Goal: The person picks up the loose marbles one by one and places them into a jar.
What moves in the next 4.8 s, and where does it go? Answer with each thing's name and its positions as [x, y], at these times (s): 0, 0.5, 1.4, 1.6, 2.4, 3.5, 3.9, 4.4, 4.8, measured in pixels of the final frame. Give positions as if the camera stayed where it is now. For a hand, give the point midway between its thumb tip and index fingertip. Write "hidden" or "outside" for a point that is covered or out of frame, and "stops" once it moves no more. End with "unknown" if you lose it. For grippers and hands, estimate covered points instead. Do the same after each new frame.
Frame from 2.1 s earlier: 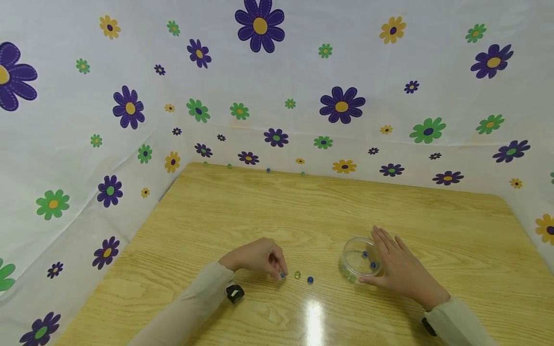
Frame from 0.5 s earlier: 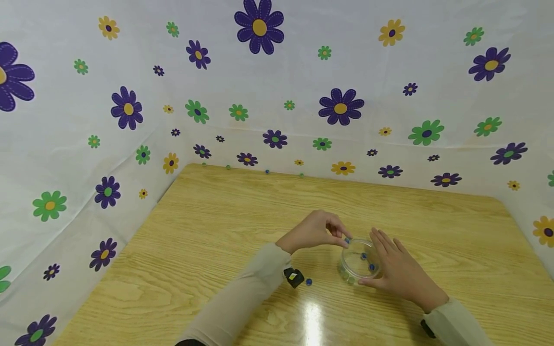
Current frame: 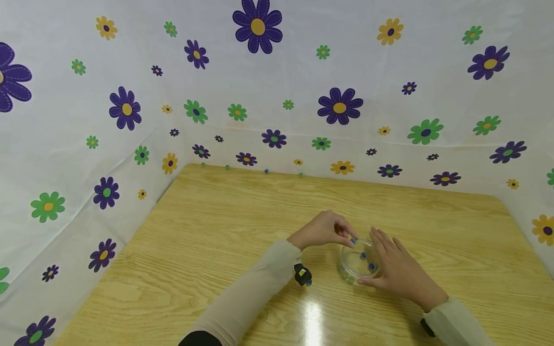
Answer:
small light blue glass marble: [353, 240] [355, 243] [344, 256] stops
yellow glass marble: [295, 276] [295, 276] [295, 276] [295, 276] [295, 276] [296, 276] [296, 277] [296, 275] [298, 263]
left hand: [341, 238] [343, 240] [337, 240] [333, 242] [299, 257] [288, 273] [288, 273] [288, 272] [291, 260]

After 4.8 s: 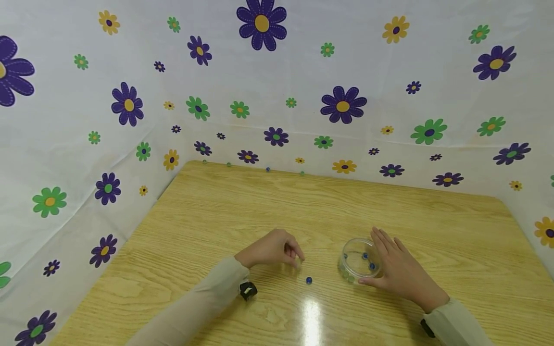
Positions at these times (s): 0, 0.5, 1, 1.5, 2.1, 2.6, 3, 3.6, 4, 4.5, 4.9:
yellow glass marble: [299, 261] [308, 244] [333, 237] [352, 238] [360, 242] [361, 243] [349, 254] stops
left hand: [292, 258] [299, 242] [323, 235] [340, 236] [347, 239] [348, 238] [343, 237] [326, 242] [317, 248] [312, 256] [308, 262]

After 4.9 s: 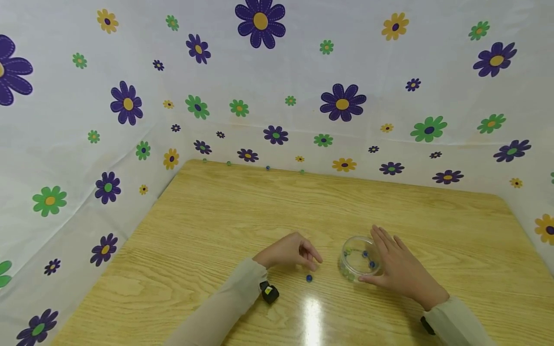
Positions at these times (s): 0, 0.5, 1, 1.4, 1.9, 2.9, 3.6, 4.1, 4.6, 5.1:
dark blue glass marble: [309, 278] [309, 278] [309, 278] [309, 278] [312, 274] [349, 249] [358, 241] [355, 250] stops
left hand: [308, 261] [303, 265] [301, 272] [300, 273] [302, 271] [337, 246] [345, 239] [345, 237] [338, 235] [325, 227]

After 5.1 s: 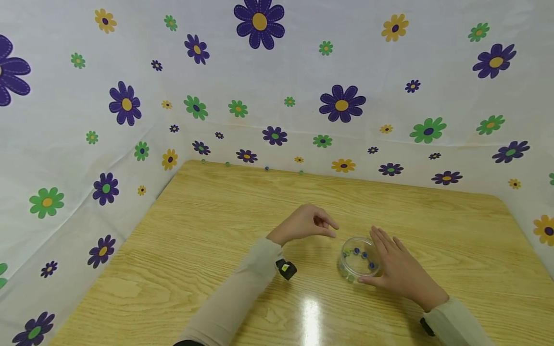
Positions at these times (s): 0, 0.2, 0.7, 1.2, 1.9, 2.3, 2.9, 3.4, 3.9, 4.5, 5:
left hand: [324, 228] [317, 221] [299, 201] [281, 185] [279, 171] [287, 174] [290, 170] [293, 172] [294, 174] stops

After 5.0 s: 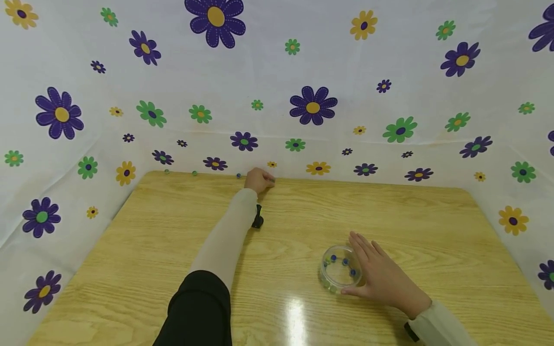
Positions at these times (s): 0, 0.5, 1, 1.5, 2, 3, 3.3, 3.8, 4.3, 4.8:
pale green glass marble: [274, 181] [275, 181] [282, 180] [296, 191] [308, 214] [332, 260] [333, 265] [331, 273] hidden hidden
left hand: [267, 182] [268, 181] [275, 181] [287, 191] [299, 212] [322, 259] [323, 261] [320, 254] [312, 248] [289, 220]

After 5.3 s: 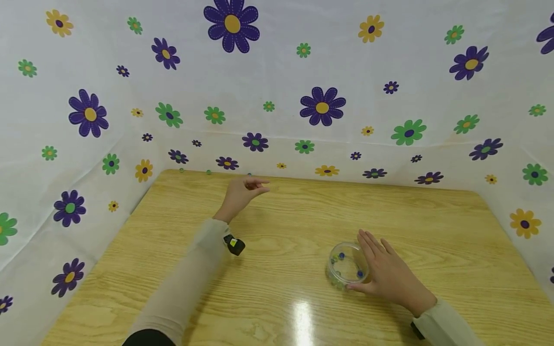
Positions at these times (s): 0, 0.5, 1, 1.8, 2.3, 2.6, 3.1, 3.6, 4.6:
blue glass marble: [249, 174] [249, 174] [249, 174] [249, 175] [248, 177] [248, 178] [248, 177] [255, 180] [288, 214]
left hand: [262, 185] [245, 177] [244, 175] [244, 175] [244, 178] [243, 179] [243, 179] [252, 179] [282, 212]

